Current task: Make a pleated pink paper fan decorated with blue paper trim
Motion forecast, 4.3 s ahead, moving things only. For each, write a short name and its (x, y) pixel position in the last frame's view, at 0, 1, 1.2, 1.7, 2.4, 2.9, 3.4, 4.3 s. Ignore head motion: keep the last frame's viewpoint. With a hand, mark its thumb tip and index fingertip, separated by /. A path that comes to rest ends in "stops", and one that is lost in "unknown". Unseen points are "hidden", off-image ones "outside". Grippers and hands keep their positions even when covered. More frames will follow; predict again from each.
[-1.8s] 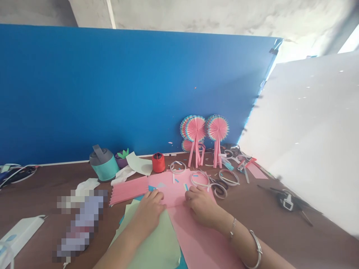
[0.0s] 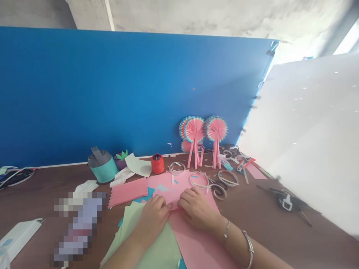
pleated pink paper with blue trim: (169, 199) (171, 200) (171, 200) (171, 199) (171, 199) (170, 200) (171, 200) (162, 186)
left hand: (168, 208)/(172, 208) (157, 207)/(160, 214) (157, 207)/(160, 213) (156, 206)/(158, 210) (155, 206)/(158, 210) (159, 208)/(176, 206) (145, 210)/(160, 215) (155, 194)/(156, 194)
right hand: (187, 208)/(182, 209) (190, 201)/(189, 206) (190, 200)/(189, 205) (189, 201)/(190, 203) (188, 199)/(189, 202) (190, 201)/(182, 200) (197, 206)/(190, 208) (184, 205)/(176, 201)

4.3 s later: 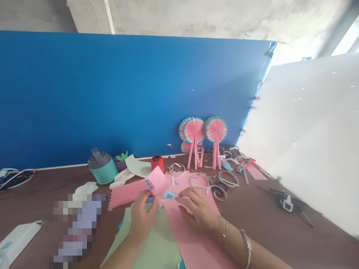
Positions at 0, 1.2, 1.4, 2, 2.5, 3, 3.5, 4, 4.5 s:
pleated pink paper with blue trim: (162, 187) (170, 203) (170, 202) (170, 202) (170, 202) (169, 202) (165, 190) (165, 195) (172, 205)
left hand: (155, 196)/(156, 196) (157, 206)/(161, 211) (157, 206)/(160, 210) (155, 205)/(160, 207) (158, 207)/(172, 205) (145, 207)/(153, 215) (166, 201)/(168, 203) (156, 200)/(161, 195) (168, 212)/(170, 214)
right hand: (184, 206)/(176, 203) (189, 202)/(187, 206) (189, 201)/(188, 206) (188, 201)/(188, 205) (187, 205)/(178, 205) (195, 209)/(187, 210) (186, 204)/(179, 203) (187, 210)/(180, 206) (190, 210)/(183, 211)

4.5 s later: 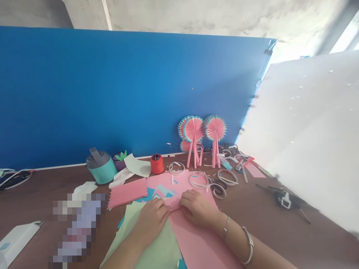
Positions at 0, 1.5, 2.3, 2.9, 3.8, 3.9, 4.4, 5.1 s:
left hand: (167, 210)/(170, 213) (161, 208)/(159, 208) (158, 206)/(158, 207) (156, 203)/(157, 208) (156, 202)/(158, 205) (155, 202)/(157, 205) (155, 202)/(157, 202) (156, 201)/(156, 201)
right hand: (190, 208)/(182, 209) (191, 199)/(187, 203) (191, 199)/(188, 201) stops

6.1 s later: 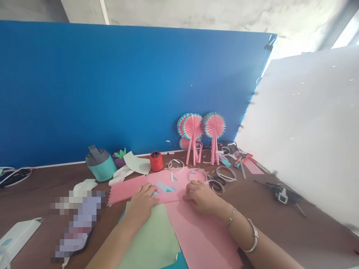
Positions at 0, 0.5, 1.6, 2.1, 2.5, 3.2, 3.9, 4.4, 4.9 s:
pleated pink paper with blue trim: (171, 197) (165, 184) (171, 200) (171, 199) (171, 198) (171, 198) (164, 186) (159, 189) (170, 195)
left hand: (149, 201)/(160, 205) (162, 194)/(165, 198) (163, 205)/(168, 209) (157, 202)/(162, 205) (156, 202)/(161, 204) (155, 203)/(166, 207) (165, 199)/(167, 194) (162, 193)/(166, 194) (158, 200)/(169, 193)
right hand: (194, 199)/(185, 202) (185, 194)/(177, 193) (187, 202)/(177, 205) (189, 196)/(184, 198) (189, 196)/(185, 199) (188, 200)/(180, 202) (186, 193)/(178, 191) (180, 202)/(172, 197) (181, 197)/(173, 193)

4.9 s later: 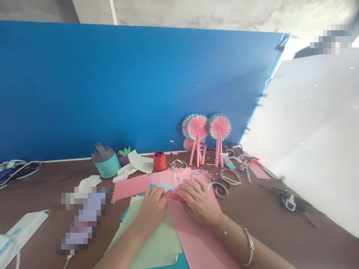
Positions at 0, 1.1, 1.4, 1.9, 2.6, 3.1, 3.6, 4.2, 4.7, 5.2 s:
left hand: (161, 199)/(171, 193) (166, 205)/(173, 206) (163, 204)/(171, 207) (165, 198)/(170, 204) (161, 200)/(164, 206) (159, 203)/(162, 208) (158, 202)/(164, 207) (155, 201)/(161, 204) (155, 202)/(167, 207) (149, 189)/(150, 178)
right hand: (184, 198)/(176, 193) (185, 203)/(180, 205) (189, 202)/(182, 204) (188, 196)/(179, 199) (189, 196)/(178, 197) (190, 196)/(182, 199) (190, 196)/(182, 199) (193, 195)/(188, 199) (193, 201)/(185, 203) (191, 195)/(183, 193)

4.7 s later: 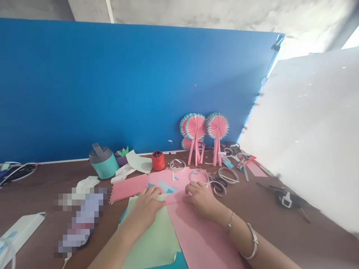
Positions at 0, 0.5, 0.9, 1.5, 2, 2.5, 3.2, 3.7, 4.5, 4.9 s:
pleated pink paper with blue trim: (172, 198) (168, 189) (174, 179) (162, 186) (166, 192) (171, 197) (173, 199) (171, 201) (173, 199) (174, 199)
left hand: (154, 201)/(166, 206) (148, 189)/(149, 178) (158, 191)/(152, 181) (166, 181)/(168, 178) (160, 179)/(164, 177) (164, 183)/(166, 176) (161, 180)/(166, 177) (163, 182)/(165, 183) (158, 181)/(162, 177) (159, 182)/(162, 177)
right hand: (191, 200)/(184, 202) (190, 194)/(182, 193) (192, 184)/(189, 181) (177, 201)/(173, 196) (171, 197)/(176, 201) (168, 195)/(171, 204) (169, 197)/(171, 204) (168, 201)/(171, 207) (171, 198)/(174, 203) (172, 197)/(176, 202)

